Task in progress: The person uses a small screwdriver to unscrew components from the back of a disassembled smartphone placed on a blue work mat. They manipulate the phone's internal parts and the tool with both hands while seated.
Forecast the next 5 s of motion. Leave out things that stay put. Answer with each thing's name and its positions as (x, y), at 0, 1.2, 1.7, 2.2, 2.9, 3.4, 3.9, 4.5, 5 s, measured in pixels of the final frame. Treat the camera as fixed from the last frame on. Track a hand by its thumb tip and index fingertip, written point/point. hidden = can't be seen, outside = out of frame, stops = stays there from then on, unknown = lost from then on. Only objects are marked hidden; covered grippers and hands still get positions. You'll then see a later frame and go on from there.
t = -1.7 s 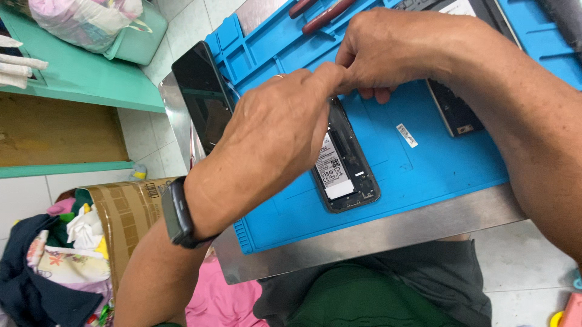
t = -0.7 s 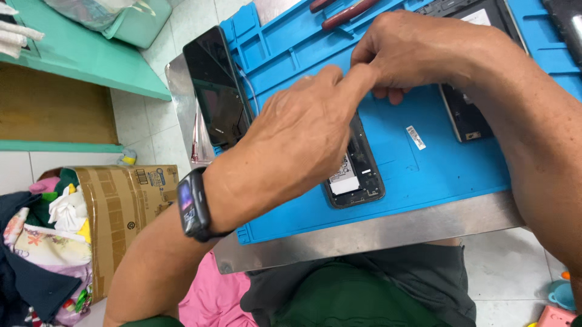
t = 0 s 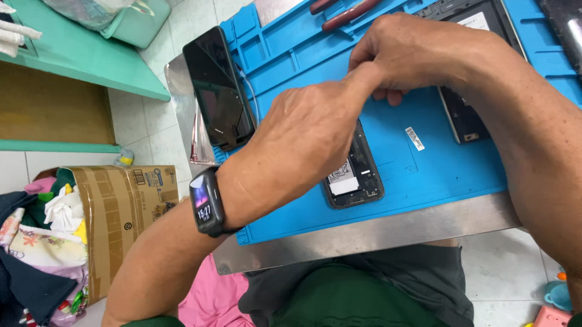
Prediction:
black opened smartphone with white battery label: (348, 153) (348, 153) (348, 153) (348, 153) (348, 153) (357, 135) (361, 123) (338, 98) (350, 110)
small brass-colored screwdriver: hidden hidden (226, 121) (258, 300) (380, 268) (452, 231) (421, 131) (391, 100) (387, 118)
left hand: (338, 116)/(377, 90) (351, 110)/(368, 105) (202, 101)/(206, 55) (250, 291)/(255, 271) (326, 151)/(306, 128) (374, 134)/(357, 73) (383, 112)/(347, 44) (304, 95)/(299, 74) (338, 106)/(341, 78)
right hand: (363, 93)/(370, 105) (354, 78)/(369, 94) (372, 96)/(376, 102) outside (382, 283)/(365, 268) (439, 223)/(418, 209) (417, 129)/(400, 139) (376, 107)/(373, 96) (373, 121)/(366, 118)

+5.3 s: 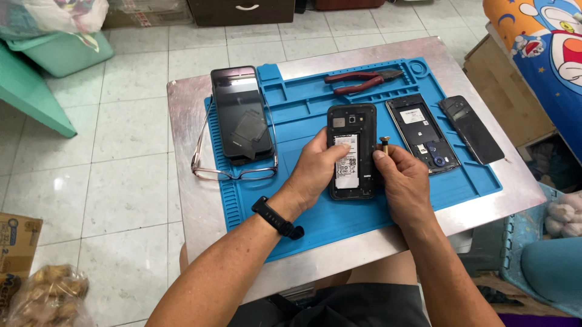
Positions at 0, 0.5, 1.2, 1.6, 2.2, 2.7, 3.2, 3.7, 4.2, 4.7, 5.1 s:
black opened smartphone with white battery label: (352, 152) (352, 151) (351, 151) (349, 154) (351, 155) (352, 158) (352, 158) (349, 158) (354, 156) (350, 163) (349, 166)
left hand: (346, 147)/(349, 127) (334, 125)/(349, 130) (328, 128)/(347, 128) (327, 127)/(344, 136) (339, 141)/(346, 128) (334, 151)/(346, 139) (337, 153)/(343, 126) (326, 145)/(324, 114) (329, 145)/(325, 113) (330, 150)/(324, 119) (323, 151)/(325, 124)
right hand: (374, 151)/(366, 151) (378, 152)/(373, 150) (377, 152)/(371, 150) (374, 151)/(372, 146) (373, 152)/(369, 144) (375, 153)/(370, 145) (376, 154)/(372, 147) (377, 153)/(372, 146) (380, 155)/(375, 145) (387, 151)/(377, 145) (379, 157)/(368, 153)

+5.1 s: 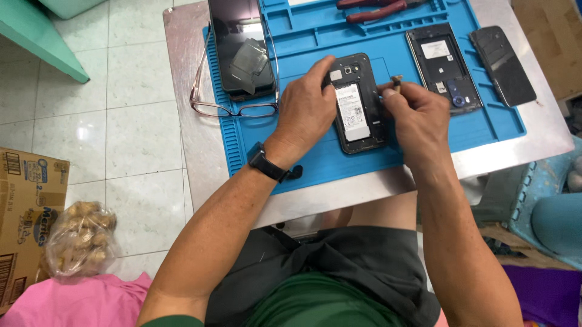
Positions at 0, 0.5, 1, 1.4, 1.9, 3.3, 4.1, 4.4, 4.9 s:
small brass-colored screwdriver: (397, 89) (484, 42) (386, 32) (367, 47) (364, 51) (335, 42) (335, 47) stops
left hand: (327, 85)/(332, 55) (339, 117)/(341, 116) (402, 171)/(399, 125) (401, 173)/(389, 125) (400, 173)/(388, 125) (398, 174)/(388, 131) (395, 168)/(390, 133) (399, 175)/(390, 132) (390, 172)/(384, 134)
right hand: (389, 91)/(378, 89) (481, 35)/(474, 34) (398, 18)/(393, 3) (381, 33)/(371, 23) (377, 36)/(365, 28) (338, 31)/(316, 11) (336, 33)/(320, 12) (326, 38)/(318, 20) (333, 46)/(312, 7)

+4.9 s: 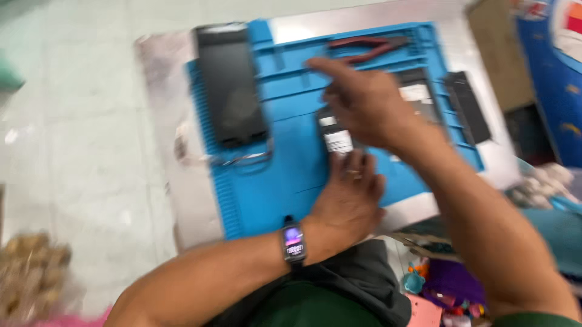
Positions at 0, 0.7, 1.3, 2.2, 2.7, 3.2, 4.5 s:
small brass-colored screwdriver: (332, 102) (331, 99) (364, 97) (355, 89) (351, 96) (355, 91) (351, 95)
right hand: (332, 97)/(314, 62) (332, 84)/(322, 46) (365, 83)/(362, 54) (357, 81)/(343, 54) (352, 83)/(344, 59) (351, 88)/(341, 55) (350, 87)/(340, 55)

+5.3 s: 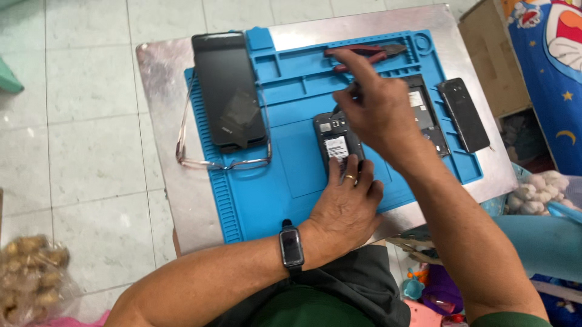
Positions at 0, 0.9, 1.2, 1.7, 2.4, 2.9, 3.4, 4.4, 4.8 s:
small brass-colored screwdriver: (344, 101) (389, 96) (384, 97) (383, 95) (370, 101) (370, 99) (363, 101) (370, 98) (361, 101)
right hand: (341, 92)/(333, 54) (396, 78)/(395, 59) (389, 79)/(388, 61) (368, 82)/(384, 67) (365, 85)/(372, 79) (376, 90)/(364, 66) (360, 90)/(346, 68) (363, 83)/(360, 66) (361, 84)/(344, 67)

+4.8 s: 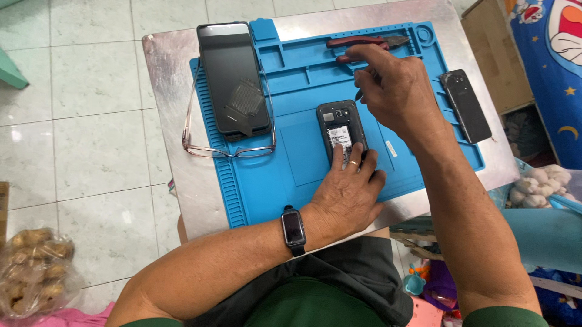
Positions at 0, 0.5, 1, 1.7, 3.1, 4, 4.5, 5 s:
small brass-colored screwdriver: (364, 89) (367, 90) (374, 85) (377, 87) (416, 141) (399, 137) (398, 138) (395, 128)
right hand: (364, 71)/(347, 55) (374, 79)/(357, 53) (368, 75)/(368, 45) (371, 82)/(367, 58) (427, 133)/(428, 118) (409, 128)/(419, 113) (409, 130)/(422, 116) (390, 124)/(389, 104)

